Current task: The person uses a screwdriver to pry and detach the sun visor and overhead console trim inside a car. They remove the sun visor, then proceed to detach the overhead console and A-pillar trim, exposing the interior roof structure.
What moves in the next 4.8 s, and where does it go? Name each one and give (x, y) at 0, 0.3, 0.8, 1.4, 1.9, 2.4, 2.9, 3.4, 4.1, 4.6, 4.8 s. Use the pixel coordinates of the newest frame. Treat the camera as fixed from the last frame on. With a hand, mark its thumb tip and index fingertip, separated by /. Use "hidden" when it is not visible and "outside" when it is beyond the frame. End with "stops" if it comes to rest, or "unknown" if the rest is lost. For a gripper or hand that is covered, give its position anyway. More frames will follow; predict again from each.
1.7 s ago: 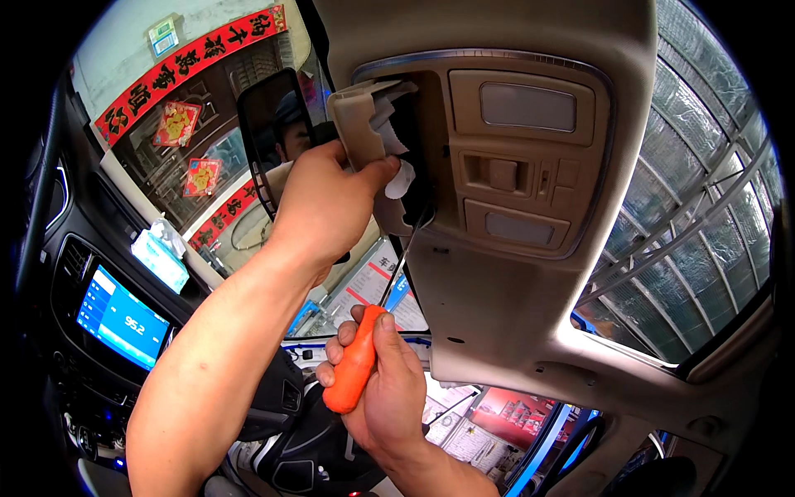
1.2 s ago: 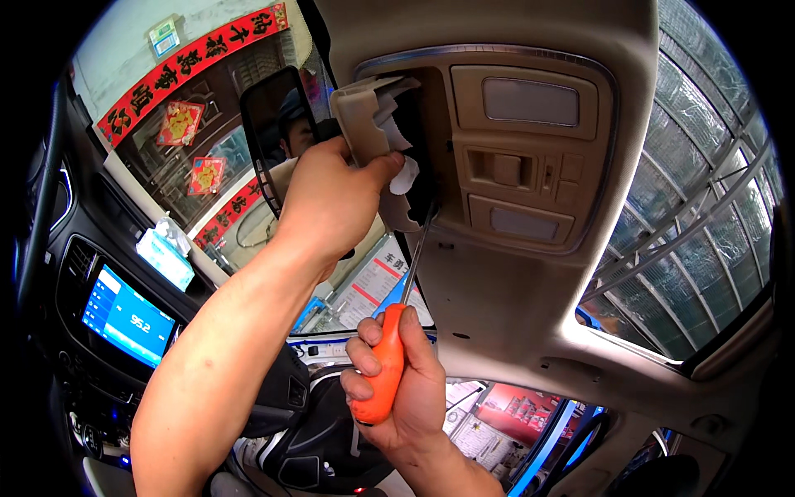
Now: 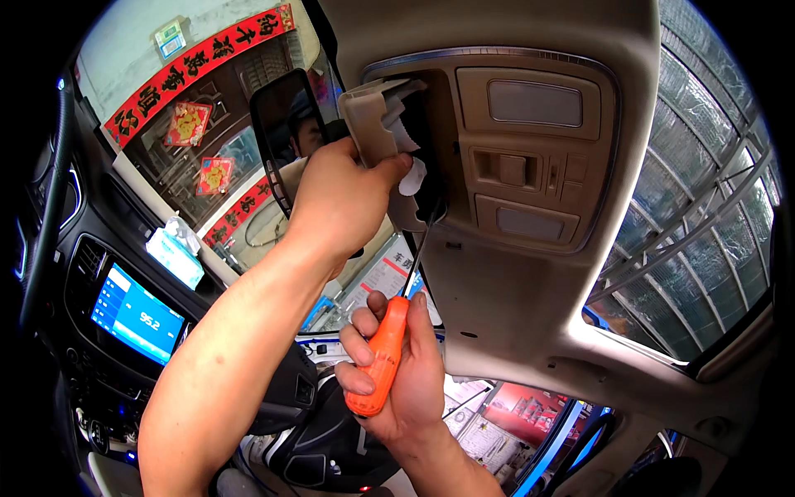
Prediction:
orange-handled screwdriver: (393, 323) (380, 320) (375, 318) (385, 322) (388, 324) (389, 321) (392, 323) (358, 295) (339, 279) (354, 284) (348, 283)
beige sunglasses holder lid: (383, 149) (383, 150) (383, 149) (385, 150) (385, 152) (383, 150) (376, 150) (377, 160) (390, 173) (409, 190) (409, 190)
left hand: (407, 160)/(395, 164) (405, 159)/(393, 164) (407, 161)/(392, 165) (410, 162)/(394, 165) (407, 162)/(393, 165) (408, 163)/(391, 167) (398, 168)/(388, 169) (376, 138)/(370, 149) (395, 171)/(328, 204) (401, 225)/(375, 224) (403, 226)/(379, 225)
right hand: (422, 298)/(380, 310) (415, 298)/(369, 298) (409, 298)/(366, 306) (413, 298)/(372, 300) (418, 305)/(379, 306) (419, 303)/(380, 306) (420, 310)/(382, 310) (377, 297)/(325, 294) (362, 290)/(312, 256) (356, 282)/(331, 273) (337, 334)/(293, 276)

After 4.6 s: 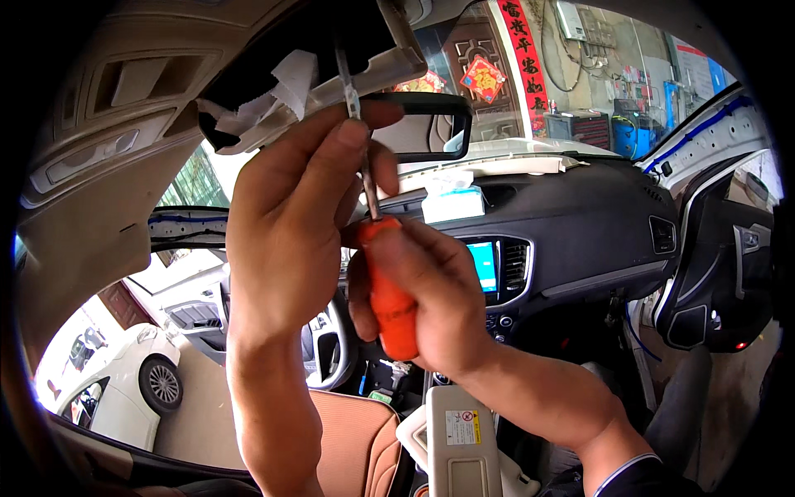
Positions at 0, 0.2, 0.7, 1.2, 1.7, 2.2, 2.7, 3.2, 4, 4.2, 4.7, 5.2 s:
orange-handled screwdriver: (381, 239) (384, 236) (381, 236) (387, 242) (365, 241) (389, 235) (388, 230) (374, 232) (400, 224) (390, 224) (411, 215) (413, 215)
left hand: (352, 123)/(383, 121) (359, 116)/(387, 113) (356, 109)/(378, 125) (369, 114)/(402, 128) (358, 125)/(376, 141) (373, 114)/(395, 112) (365, 112)/(383, 115) (350, 100)/(377, 103) (370, 94)/(398, 94) (360, 102)/(386, 98) (384, 96)/(407, 93) (379, 97)/(402, 92)
right hand: (385, 232)/(350, 255) (372, 315)/(377, 249) (428, 309)/(363, 289) (447, 308)/(362, 324) (414, 303)/(347, 300) (440, 317)/(365, 301) (460, 288)/(373, 284) (445, 285)/(376, 274) (452, 283)/(374, 282) (460, 278)/(391, 268) (459, 277)/(381, 275) (446, 299)/(430, 257)

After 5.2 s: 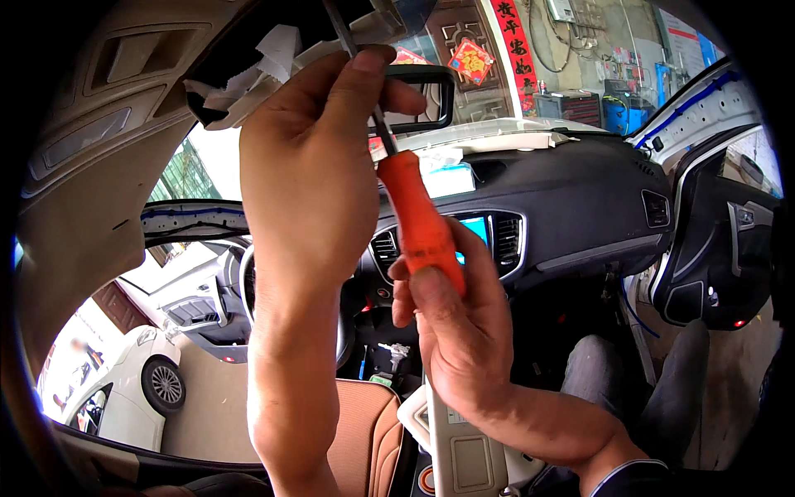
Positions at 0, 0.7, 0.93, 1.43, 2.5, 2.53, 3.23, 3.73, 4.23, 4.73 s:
orange-handled screwdriver: (402, 175) (414, 173) (394, 175) (422, 292) (631, 417) (630, 417) (619, 422) (597, 413) (485, 363) (336, 246)
small metal screw: hidden hidden hidden hidden (543, 347) (542, 348) (524, 355) (526, 361) (333, 173) hidden
left hand: (365, 62)/(387, 59) (380, 65)/(400, 59) (284, 144)/(308, 124) (308, 224)/(346, 228) (444, 280)/(528, 302) (447, 282)/(525, 303) (410, 309)/(504, 326) (413, 304)/(517, 315) (405, 320)/(465, 256) (289, 195)/(328, 175)
right hand: (439, 259)/(423, 222) (477, 225)/(389, 234) (431, 226)/(376, 234) (491, 335)/(428, 326) (643, 442)/(655, 409) (642, 442)/(654, 410) (633, 448)/(649, 413) (610, 442)/(609, 409) (512, 406)/(492, 372) (364, 297)/(342, 272)

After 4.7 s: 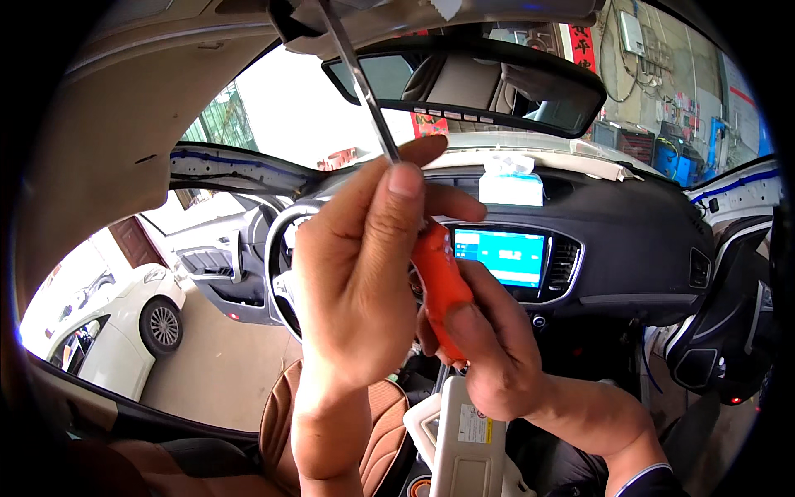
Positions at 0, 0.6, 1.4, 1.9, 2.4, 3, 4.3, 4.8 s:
orange-handled screwdriver: (432, 245) (393, 208) (379, 199) (351, 200) (351, 198) (351, 195) (343, 190) (366, 184)
left hand: (399, 164)/(437, 153) (363, 111)/(410, 109) (365, 102)/(404, 109) (352, 110)/(369, 107) (338, 91)/(366, 91) (321, 78)/(340, 88) (323, 80)/(348, 85) (341, 60)/(361, 68)
right hand: (452, 314)/(420, 273) (421, 276)/(378, 267) (436, 259)/(361, 273) (418, 256)/(348, 254) (413, 271)/(340, 268) (419, 254)/(354, 251) (415, 244)/(354, 244) (434, 249)/(360, 244)

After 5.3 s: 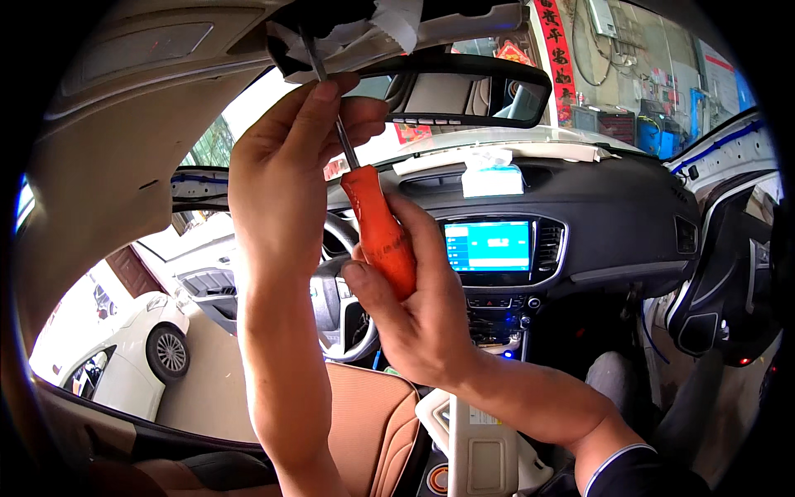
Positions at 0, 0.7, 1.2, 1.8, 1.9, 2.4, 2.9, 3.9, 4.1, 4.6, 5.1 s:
orange-handled screwdriver: (364, 188) (349, 194) (352, 188) (349, 185) (350, 185) (345, 189) (344, 179) (519, 203) (518, 177) (512, 172) (509, 166)
left hand: (325, 92)/(346, 88) (267, 182)/(305, 173) (303, 214)/(325, 212) (315, 227)/(332, 224) (318, 227)/(334, 225) (331, 233)/(343, 230) (332, 237)/(343, 233) (458, 139)/(468, 103) (489, 104)/(486, 73) (496, 96)/(484, 59) (492, 92)/(475, 57)
right hand: (364, 256)/(376, 208) (353, 220)/(339, 195) (365, 180)/(315, 198) (355, 178)/(322, 191) (354, 181)/(322, 190) (346, 172)/(315, 169) (341, 169)/(316, 160) (530, 184)/(483, 155) (526, 152)/(475, 132) (537, 142)/(466, 129) (536, 130)/(479, 148)

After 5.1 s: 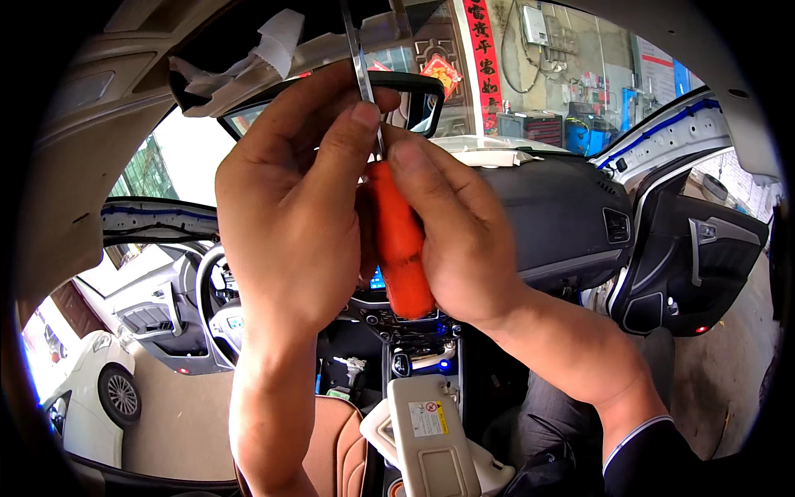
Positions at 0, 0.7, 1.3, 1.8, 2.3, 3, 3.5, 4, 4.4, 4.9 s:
orange-handled screwdriver: (385, 181) (411, 208) (596, 401) (583, 401) (592, 394) (604, 383) (600, 434) (598, 433) (597, 434) (621, 423)
beige sunglasses holder lid: (286, 65) (286, 65) (227, 45) hidden hidden hidden hidden hidden hidden hidden
beige sun visor with warning label: (431, 445) (431, 445) (431, 445) (431, 445) (431, 445) (431, 445) (407, 449) (408, 438) (432, 408) (481, 367)
left hand: (361, 108)/(355, 73) (316, 158)/(326, 138) (267, 82)/(274, 50) (641, 480)/(648, 468) (655, 455)/(655, 449) (510, 433)/(499, 435) (389, 440)/(368, 446) (394, 435)/(400, 434) (411, 423)/(420, 418) (453, 384)/(462, 369)
right hand: (409, 141)/(354, 167) (402, 165)/(343, 207) (594, 389)/(572, 393) (570, 415)/(568, 397) (585, 406)/(582, 393) (598, 394)/(591, 388) (601, 437)/(594, 432) (601, 437)/(595, 432) (598, 438)/(592, 433) (617, 376)/(607, 366)

